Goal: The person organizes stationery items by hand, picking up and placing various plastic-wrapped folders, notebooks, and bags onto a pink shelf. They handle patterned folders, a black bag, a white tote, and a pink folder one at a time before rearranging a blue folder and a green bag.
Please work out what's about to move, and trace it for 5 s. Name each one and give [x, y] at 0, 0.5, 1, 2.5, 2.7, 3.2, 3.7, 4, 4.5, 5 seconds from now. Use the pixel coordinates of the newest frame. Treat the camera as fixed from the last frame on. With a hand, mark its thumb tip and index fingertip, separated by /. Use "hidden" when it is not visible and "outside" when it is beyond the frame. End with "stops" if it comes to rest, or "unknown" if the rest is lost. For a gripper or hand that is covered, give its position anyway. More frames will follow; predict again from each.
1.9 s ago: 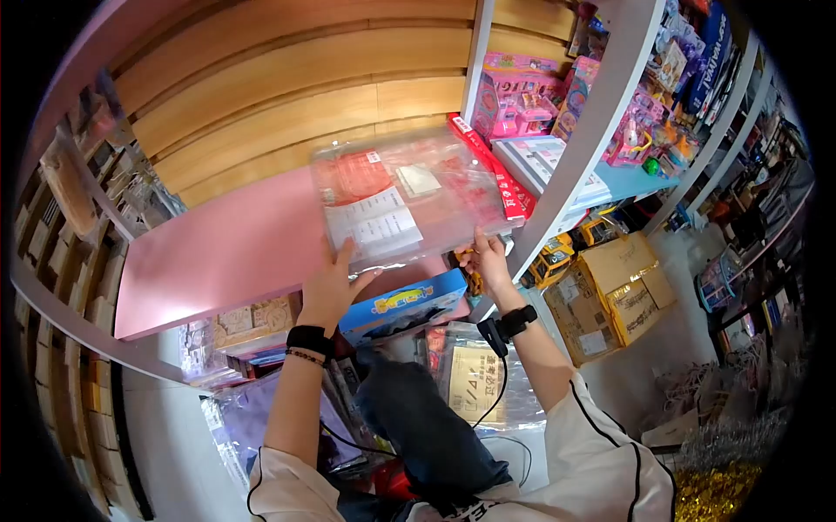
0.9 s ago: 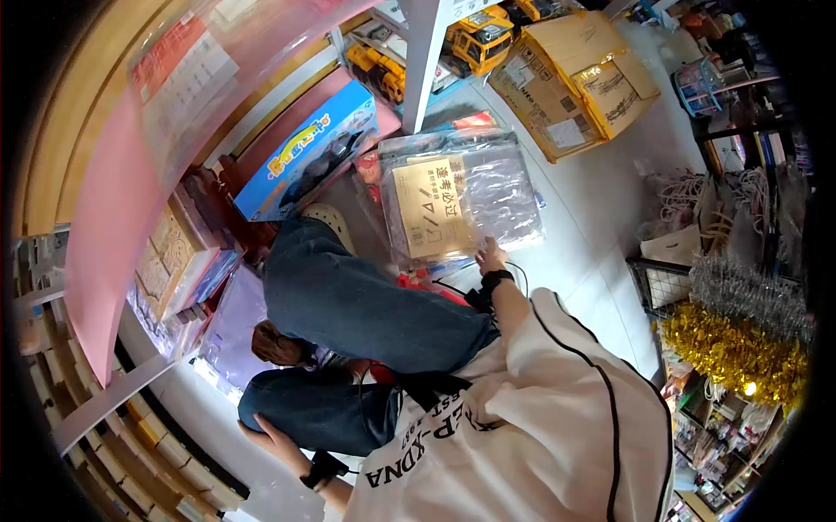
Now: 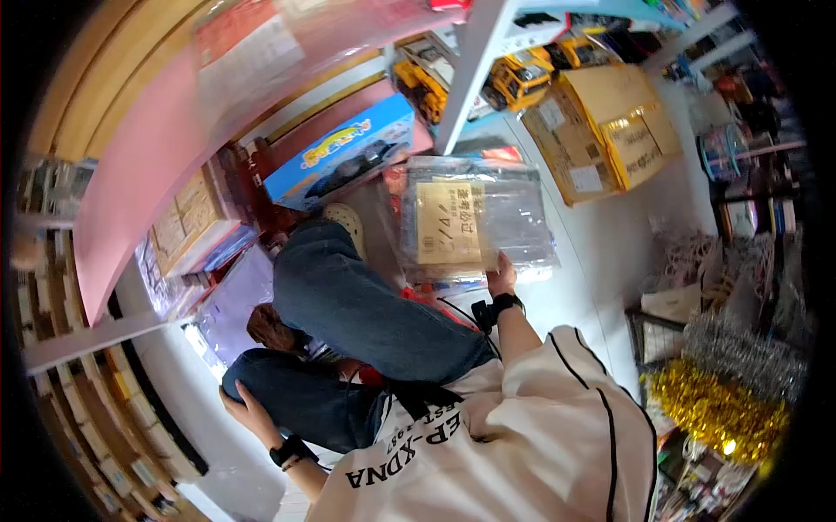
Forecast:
clear folder pack with tan label: [478, 222] [480, 208] [406, 326] [286, 11] outside [310, 1] [289, 1] [284, 1] outside [281, 6]
left hand: [236, 383]/[219, 386] [241, 401]/[220, 398] [246, 413]/[221, 410] [160, 124]/[160, 114] [193, 117]/[192, 105] [204, 135]/[198, 123] [202, 133]/[188, 117] [198, 109]/[182, 98] [210, 107]/[198, 81] [191, 128]/[186, 95]
right hand: [502, 253]/[495, 252] [518, 221]/[515, 219] [656, 377]/[675, 310] [332, 33]/[323, 31] [333, 38]/[327, 37] [337, 19]/[319, 20] [326, 2]/[323, 16] [314, 7]/[316, 20] [317, 19]/[315, 26] [332, 18]/[328, 19]

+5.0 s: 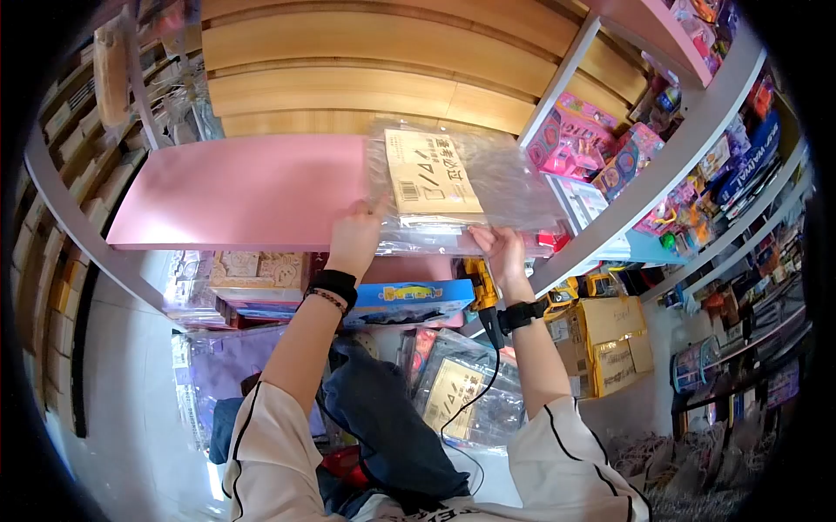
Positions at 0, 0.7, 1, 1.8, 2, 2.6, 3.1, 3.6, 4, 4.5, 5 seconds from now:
clear folder pack with tan label: [460, 180] [459, 182] [463, 182] [473, 192] [480, 195] [472, 192] [465, 203] stops
left hand: [369, 222]/[381, 195] [362, 225]/[379, 200] [373, 225]/[397, 197] [377, 238]/[401, 216] [393, 237]/[408, 213] [396, 238]/[399, 216] [264, 396]/[258, 375] [249, 409]/[240, 399] stops
right hand: [497, 225]/[490, 221] [502, 229]/[502, 227] [505, 235]/[501, 233] [506, 228]/[505, 228] [514, 227]/[510, 226] [508, 222]/[497, 231] [513, 426]/[505, 426] [460, 434]/[458, 438] [480, 437]/[475, 442] [495, 437]/[495, 441] [495, 419]/[495, 417]

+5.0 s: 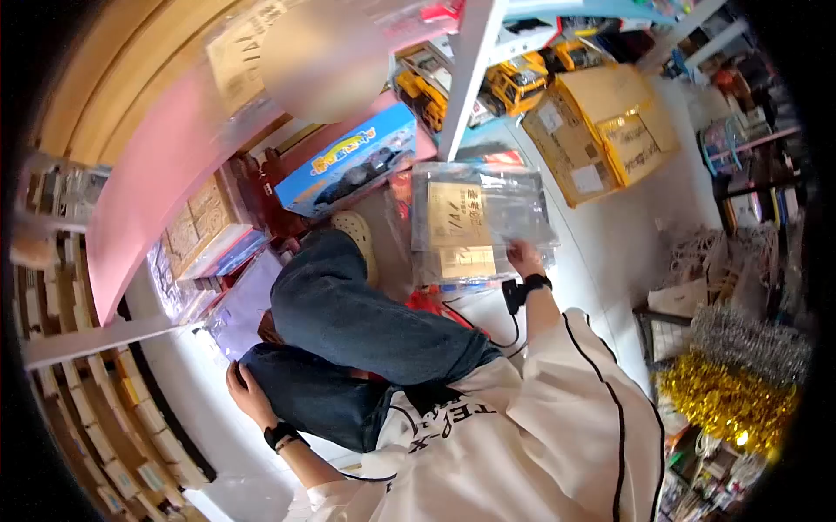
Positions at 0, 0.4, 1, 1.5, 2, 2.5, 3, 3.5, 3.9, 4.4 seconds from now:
clear folder pack with tan label: [483, 215] [554, 268] [243, 2] [291, 27] [277, 23] [283, 22] [305, 36] stops
clear folder pack with tan label: hidden [473, 233] [473, 233] [473, 233] [473, 233] [473, 233] [473, 233] [486, 233] [480, 236] [508, 212]
left hand: [240, 367]/[234, 363] [237, 379]/[229, 374] [238, 410]/[229, 403] [180, 248]/[160, 228] [222, 120]/[193, 104] [230, 112]/[209, 93] [221, 322]/[217, 308] [227, 372]/[239, 364] [229, 377]/[237, 369] [230, 374]/[233, 374]
right hand: [510, 245]/[510, 242] [640, 257]/[629, 212] outside [350, 5]/[347, 5] [340, 20]/[343, 14] [341, 20]/[338, 19] [515, 215]/[511, 211] [534, 263]/[549, 260] [527, 271]/[530, 273] [552, 232]/[545, 238]

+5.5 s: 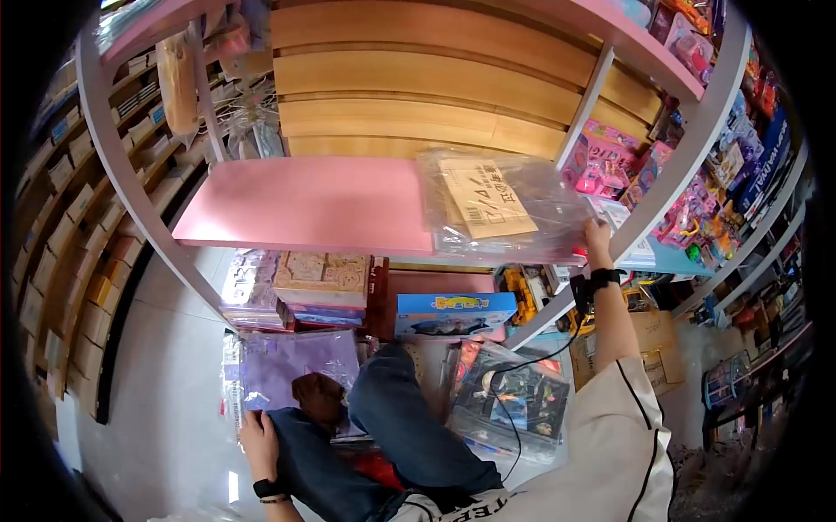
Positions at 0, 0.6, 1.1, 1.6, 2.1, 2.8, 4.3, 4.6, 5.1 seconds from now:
clear folder pack with tan label: [507, 200] [502, 201] [502, 197] [514, 202] [514, 202] [505, 198] [531, 241] stops
left hand: [262, 414]/[259, 415] [267, 408]/[262, 407] [265, 410]/[262, 411] [269, 409]/[267, 409] [285, 390]/[280, 393] stops
right hand: [585, 218]/[593, 215] [473, 230]/[467, 211] [454, 226]/[455, 201] [474, 290]/[474, 260] [577, 247]/[588, 233] [569, 207]/[582, 220] outside [498, 470]/[492, 472] [512, 440]/[508, 442]

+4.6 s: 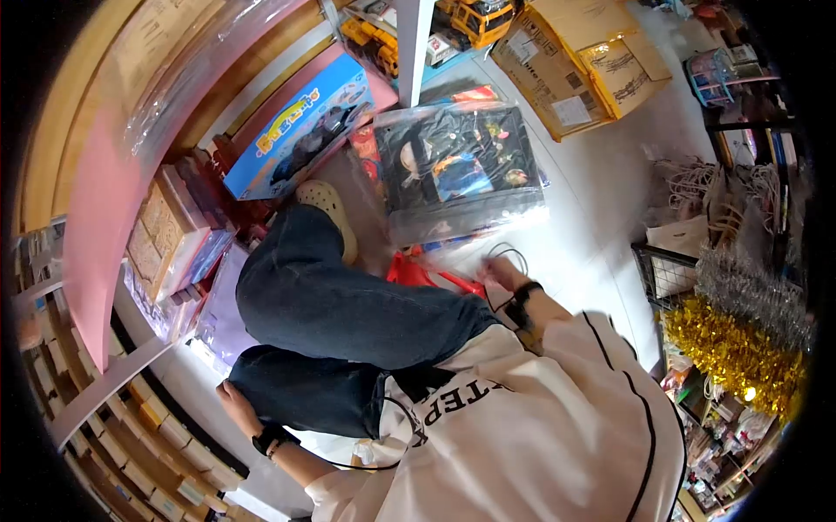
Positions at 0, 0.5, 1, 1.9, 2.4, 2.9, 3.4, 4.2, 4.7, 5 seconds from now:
black printed bag in plastic: [460, 170] [460, 169] [464, 192] hidden outside [181, 9] [182, 8] [175, 71] stops
left hand: [224, 382]/[226, 380] [224, 386]/[226, 384] [224, 388]/[227, 387] [230, 409]/[231, 406] [231, 417]/[233, 413] [228, 408]/[230, 405] [228, 407]/[230, 403] [226, 391]/[229, 388] stops
right hand: [486, 261]/[481, 265] [480, 216]/[478, 221] [487, 225]/[477, 228] unknown

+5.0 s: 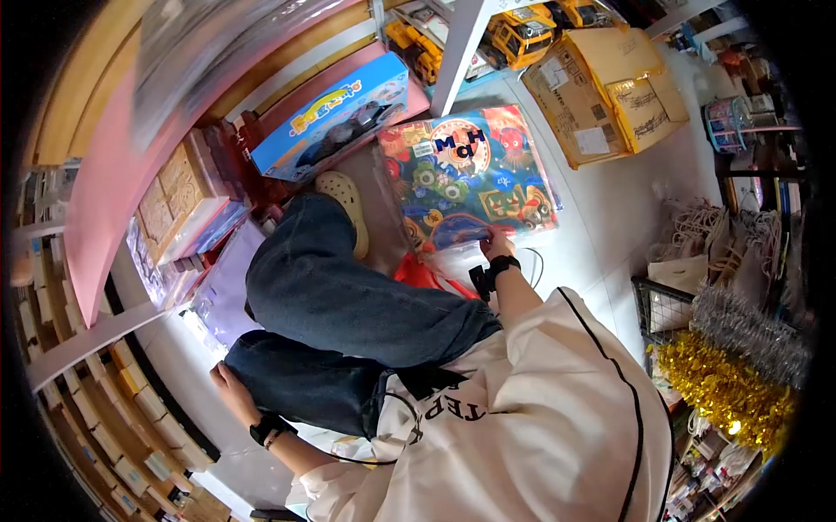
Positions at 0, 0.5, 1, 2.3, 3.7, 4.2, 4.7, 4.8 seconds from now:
colorful monster-patterned bag: [468, 176] [489, 199] hidden outside outside outside hidden hidden
left hand: [220, 364]/[222, 363] [218, 370]/[222, 368] [220, 382]/[221, 377] stops
right hand: [490, 224]/[490, 229] [548, 182]/[533, 186] unknown

